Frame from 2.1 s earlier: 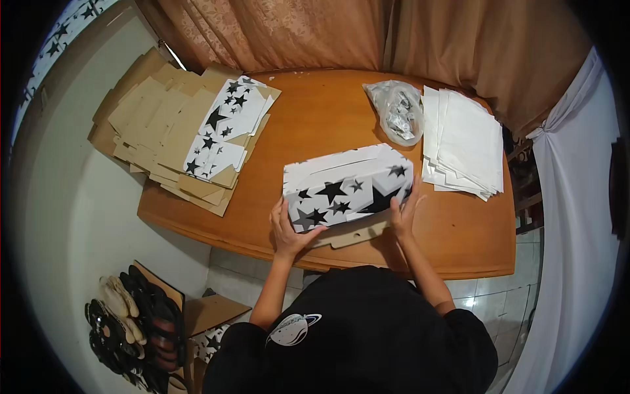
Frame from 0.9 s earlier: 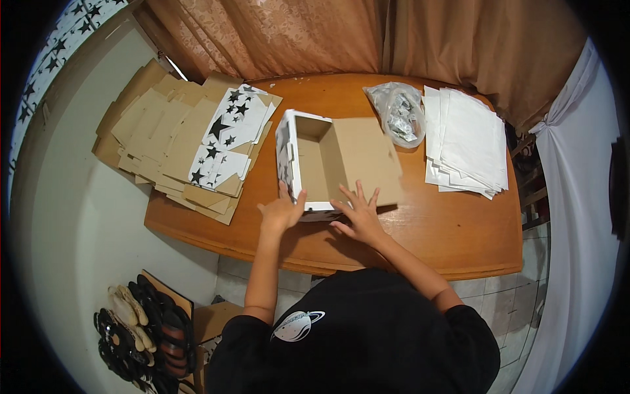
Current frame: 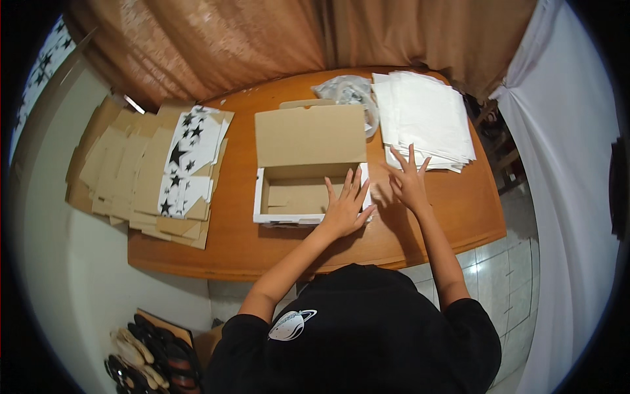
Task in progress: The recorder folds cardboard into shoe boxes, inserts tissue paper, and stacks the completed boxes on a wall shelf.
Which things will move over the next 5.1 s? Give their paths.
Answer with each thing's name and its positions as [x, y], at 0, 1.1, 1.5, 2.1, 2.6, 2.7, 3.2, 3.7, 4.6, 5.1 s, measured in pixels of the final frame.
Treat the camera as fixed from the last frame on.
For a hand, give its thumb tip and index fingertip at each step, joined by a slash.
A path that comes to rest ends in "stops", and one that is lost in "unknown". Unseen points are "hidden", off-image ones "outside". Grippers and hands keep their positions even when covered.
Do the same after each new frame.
white star-patterned shoe box: [311, 190] [324, 217] stops
white tissue paper sheet: [429, 118] [432, 105] [409, 126] [314, 166] [321, 189] [320, 191] [315, 196] [314, 190] [327, 196] [319, 196]
left hand: [372, 209]/[367, 182] [408, 126]/[398, 118] [394, 137]/[396, 121] [274, 173]/[264, 157] [286, 216]/[274, 198] [281, 216]/[270, 199] [308, 202]/[300, 180] [326, 224]/[329, 199] [313, 257]/[343, 235] [321, 242]/[328, 221]
right hand: [390, 180]/[380, 169] [417, 148]/[418, 138] [377, 195]/[379, 178] [347, 206]/[346, 187] [372, 213]/[368, 195] [376, 205]/[374, 187] [342, 177]/[336, 161] [348, 198]/[328, 177] [364, 228]/[341, 213] [351, 233]/[341, 218]

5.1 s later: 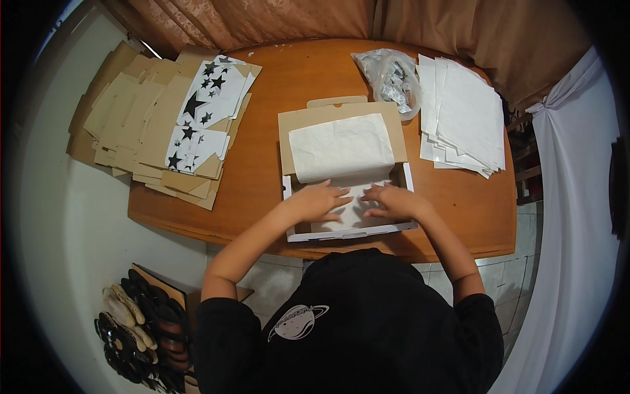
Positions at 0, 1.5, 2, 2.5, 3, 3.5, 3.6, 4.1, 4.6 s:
white tissue paper sheet: [345, 172] [347, 175] [347, 175] [343, 172] [347, 191] [354, 199] [354, 199] hidden hidden
left hand: [338, 223]/[350, 201] [386, 95]/[390, 91] [286, 143]/[274, 132] [306, 166]/[281, 140] [290, 199]/[304, 193] [279, 172]/[273, 162] [278, 166]/[278, 157] [250, 187]/[291, 196] [322, 247]/[298, 209]
right hand: [372, 218]/[363, 200] [421, 105]/[419, 105] [392, 153]/[402, 137] [385, 154]/[387, 136] [406, 183]/[394, 184] [412, 162]/[409, 149] [413, 152]/[410, 142] [445, 172]/[405, 184] [380, 241]/[383, 208]

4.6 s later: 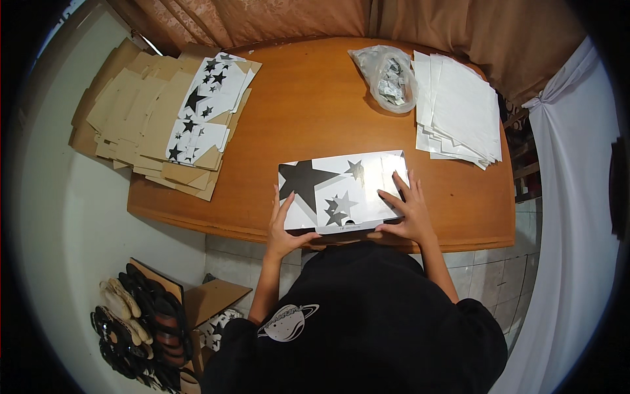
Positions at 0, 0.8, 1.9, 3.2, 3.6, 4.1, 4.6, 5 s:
white star-patterned shoe box: [344, 192] [343, 180] [344, 180] [344, 178] [344, 175] [341, 176] [346, 169] [274, 203]
left hand: [319, 235]/[296, 196] [318, 216]/[301, 186] [340, 218]/[336, 209] [334, 209]/[333, 198] [324, 160]/[320, 144] [385, 212]/[398, 155] [379, 210]/[404, 132] [303, 265]/[267, 151]
right hand: [378, 229]/[380, 195] [373, 211]/[377, 186] [356, 218]/[350, 206] [352, 214]/[349, 194] [327, 199]/[318, 179] [409, 192]/[403, 181] [413, 180]/[408, 154] [351, 159]/[285, 154]

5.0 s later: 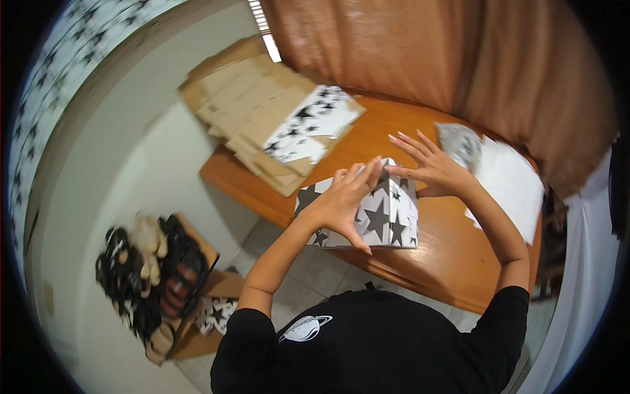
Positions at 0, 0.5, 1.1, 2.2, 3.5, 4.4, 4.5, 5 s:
white star-patterned shoe box: [358, 207] [153, 268] [61, 317] hidden hidden hidden hidden hidden
left hand: [365, 255]/[380, 163] [184, 302]/[155, 256] [133, 344]/[91, 360] unknown
right hand: [422, 196]/[386, 172] [231, 225]/[174, 216] [127, 270]/[85, 258] unknown

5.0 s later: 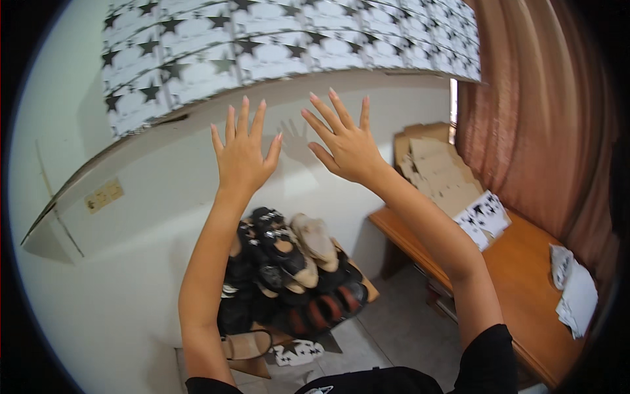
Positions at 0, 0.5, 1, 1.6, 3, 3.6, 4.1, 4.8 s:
white star-patterned shoe box: [474, 215] [474, 215] [476, 215] [481, 229] [510, 276] [507, 280] [512, 273] [525, 281]
left hand: [275, 139]/[262, 104] [432, 211]/[430, 190] [463, 245]/[459, 227] [473, 272]/[468, 256] [499, 303]/[504, 291] [489, 300]/[492, 285] [491, 304]/[490, 285] [501, 270]/[509, 254]
right hand: [311, 146]/[306, 114] [448, 219]/[452, 198] [468, 254]/[473, 241] [469, 266]/[477, 252] [507, 306]/[519, 298] [502, 302]/[509, 290] [508, 308]/[517, 290] [533, 312]/[544, 306]

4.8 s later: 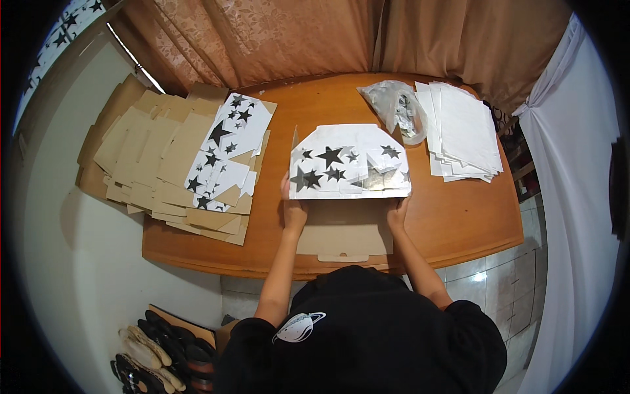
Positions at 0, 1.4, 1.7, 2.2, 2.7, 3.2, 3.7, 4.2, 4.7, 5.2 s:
white star-patterned shoe box: [349, 173] [339, 176] [336, 173] [332, 167] [336, 172] [336, 180] [333, 182] [338, 187] [339, 197] [333, 196]
left hand: [299, 196]/[289, 178] [295, 212]/[283, 197] [291, 204]/[280, 196] [284, 194]/[277, 189] [291, 208]/[285, 204] [288, 215]/[277, 204] [302, 225]/[285, 217] [286, 214]/[283, 218] [306, 233]/[274, 215] [307, 232]/[266, 210]
right hand: [394, 197]/[407, 181] [394, 198]/[397, 177] [396, 192]/[394, 177] [389, 182]/[389, 167] [353, 198]/[384, 165] [390, 194]/[394, 177] [386, 208]/[391, 194] [392, 194]/[397, 192] [389, 215]/[396, 189] [361, 159]/[368, 128]

